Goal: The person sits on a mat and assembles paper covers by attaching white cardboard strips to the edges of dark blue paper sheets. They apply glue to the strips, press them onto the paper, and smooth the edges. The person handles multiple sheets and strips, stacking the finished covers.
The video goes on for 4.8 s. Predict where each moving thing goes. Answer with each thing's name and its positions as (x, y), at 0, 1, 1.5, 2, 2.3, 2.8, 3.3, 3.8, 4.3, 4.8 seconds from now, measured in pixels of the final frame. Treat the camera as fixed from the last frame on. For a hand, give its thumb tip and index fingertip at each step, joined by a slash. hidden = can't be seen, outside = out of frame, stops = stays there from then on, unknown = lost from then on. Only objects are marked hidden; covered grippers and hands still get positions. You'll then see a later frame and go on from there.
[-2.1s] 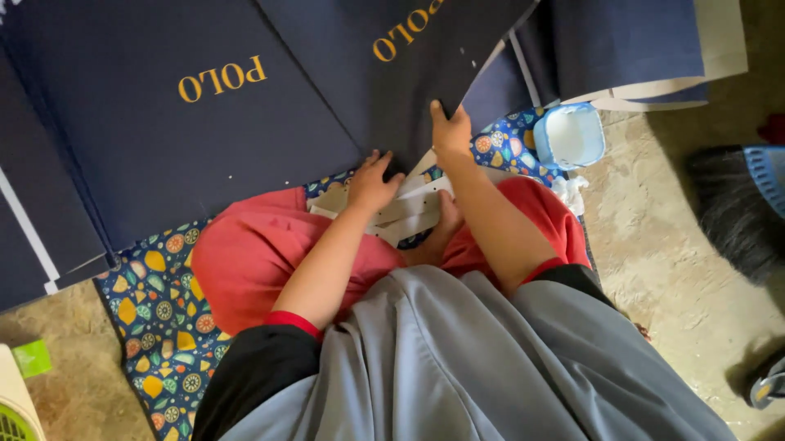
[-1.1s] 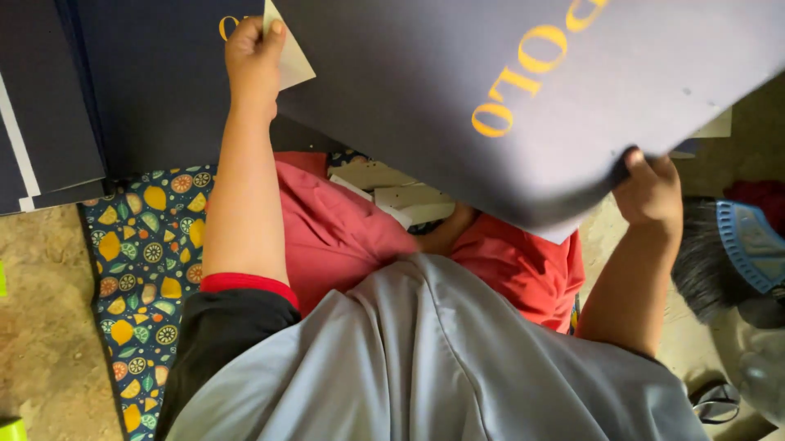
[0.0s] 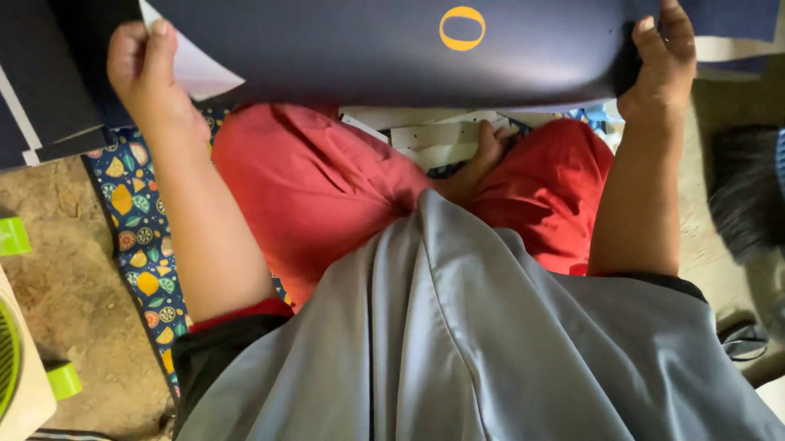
dark blue POLO paper sheet: (411, 49) (370, 74) (372, 83) (375, 83) (367, 78) (368, 76) (368, 76) (354, 70) (363, 68) (395, 63)
left hand: (159, 30)/(160, 38) (169, 73)/(157, 58) (178, 86)/(166, 63) (221, 89)/(196, 62) (389, 131)/(394, 88) (399, 113)/(398, 97) (409, 104)/(403, 106) (409, 108)/(399, 114) (405, 110)/(395, 114) (159, 104)/(167, 105)
right hand: (645, 23)/outside (602, 76)/(603, 64) (436, 118)/(432, 67) (428, 129)/(424, 90) (430, 127)/(425, 85) (424, 117)/(419, 81) (475, 110)/(481, 86) (598, 109)/(597, 100) (429, 118)/(421, 101) (482, 104)/(473, 97)

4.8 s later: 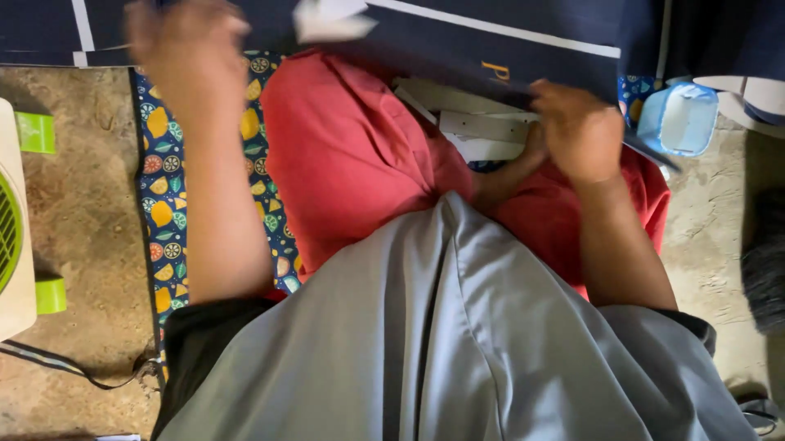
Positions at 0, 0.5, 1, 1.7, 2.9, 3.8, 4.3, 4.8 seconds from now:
dark blue POLO paper sheet: (466, 51) (486, 12) (436, 12) outside (61, 0) stops
left hand: (240, 22)/(247, 25) (494, 149)/(435, 64) (437, 126)/(402, 78) (131, 87)/(138, 76) (214, 0)/outside (499, 73)/(519, 38) (490, 53)/(504, 37) (481, 3)/outside
right hand: (549, 108)/(541, 99) (451, 43)/(440, 33) (564, 41)/(599, 18) outside (556, 120)/(564, 106) outside outside (777, 112)/outside

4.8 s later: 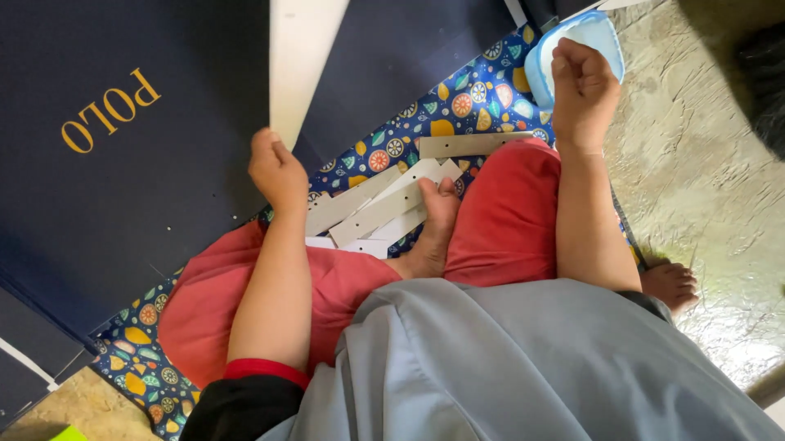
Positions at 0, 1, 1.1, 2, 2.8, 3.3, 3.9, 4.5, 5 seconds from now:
dark blue POLO paper sheet: (184, 110) (111, 101) (98, 124) (191, 133) (186, 98) (214, 118) stops
left hand: (278, 142)/(276, 130) (144, 164)/(140, 149) (166, 170)/(167, 150) (238, 171)/(236, 183) (287, 155)/(291, 168) (359, 136)/(345, 112) (348, 153)/(330, 115) (323, 149)/(314, 119) (322, 149)/(317, 119)
right hand: (556, 64)/(559, 47) (347, 211)/(333, 192) (299, 182)/(274, 177) (348, 95)/(371, 71) (354, 130)/(370, 120) (638, 87)/(686, 66) (594, 116)/(632, 95) (364, 74)/(367, 47) (364, 119)/(352, 93)

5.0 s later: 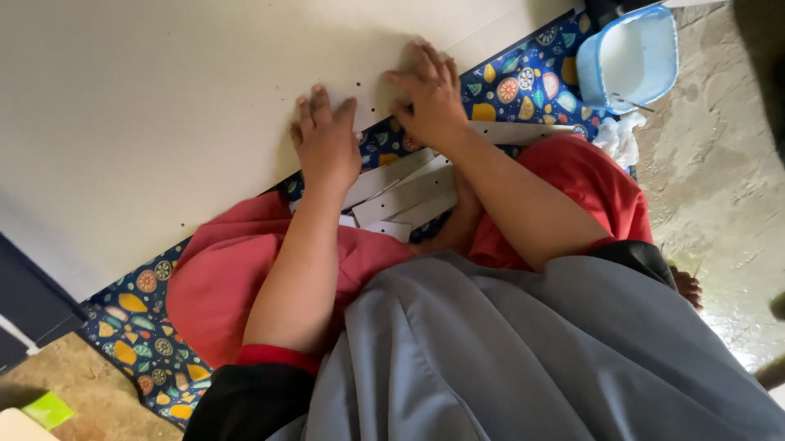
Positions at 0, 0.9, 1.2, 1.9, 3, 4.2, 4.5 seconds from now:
dark blue POLO paper sheet: (239, 80) (239, 80) (239, 80) (239, 80) (239, 80) (381, 38) (274, 95)
left hand: (352, 135)/(350, 101) (359, 141)/(346, 99) (357, 139)/(347, 101) (357, 138)/(346, 101) (357, 135)/(345, 100) (169, 156)/(123, 201) (114, 265)/(113, 204)
right hand: (400, 106)/(391, 74) (383, 118)/(381, 78) (383, 116)/(380, 82) (380, 114)/(375, 86) (381, 112)/(374, 91) (423, 86)/(407, 74) (427, 96)/(406, 80)

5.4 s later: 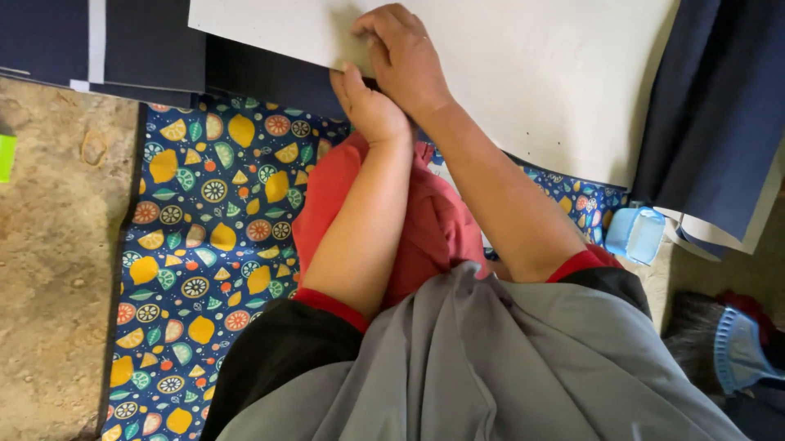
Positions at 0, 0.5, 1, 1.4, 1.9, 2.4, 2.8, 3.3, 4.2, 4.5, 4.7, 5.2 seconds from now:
dark blue POLO paper sheet: (472, 67) (471, 63) (476, 61) (481, 61) (483, 61) (484, 59) (492, 60) (499, 62) (499, 59) (492, 60) stops
left hand: (350, 72)/(357, 52) (337, 65)/(342, 40) (325, 64)/(333, 30) (329, 64)/(331, 33) (336, 58)/(336, 38) (333, 55)/(337, 40) (343, 47)/(347, 31) (363, 39)/(363, 35) (378, 34)/(370, 31) (340, 49)/(345, 28) (333, 52)/(340, 32) (321, 55)/(337, 41)
right hand: (379, 45)/(359, 32) (348, 59)/(334, 39) (384, 59)/(344, 42) (372, 60)/(346, 47) (383, 54)/(352, 41) (385, 58)/(352, 32) (389, 58)/(359, 27) (391, 56)/(372, 31) (382, 55)/(372, 23) (383, 59)/(369, 13) (384, 58)/(372, 30) (378, 65)/(367, 9)

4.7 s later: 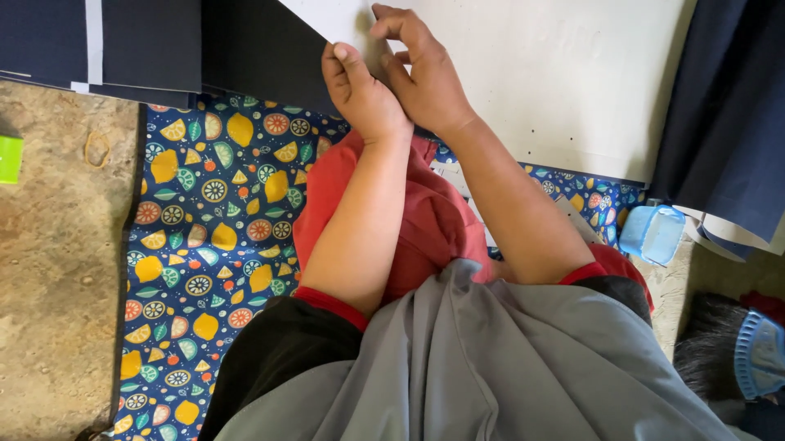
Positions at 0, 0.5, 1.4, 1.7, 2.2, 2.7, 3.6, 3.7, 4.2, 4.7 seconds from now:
dark blue POLO paper sheet: (497, 67) (498, 69) (503, 78) (509, 79) (508, 76) (511, 76) (494, 71) stops
left hand: (339, 57)/(346, 37) (327, 60)/(343, 46) (326, 48)/(325, 24) (348, 44)/(327, 16) (354, 44)/(295, 28) (343, 45)/(347, 10) (306, 56)/(329, 18) (308, 55)/(331, 20) (315, 54)/(333, 21) (321, 53)/(334, 25)
right hand: (390, 64)/(379, 37) (385, 71)/(375, 15) (391, 97)/(382, 52) (399, 86)/(381, 62) (406, 67)/(391, 50) (395, 86)/(382, 71) (372, 60)/(342, 33) (374, 59)/(344, 39) (374, 56)/(349, 42) (377, 66)/(352, 45)

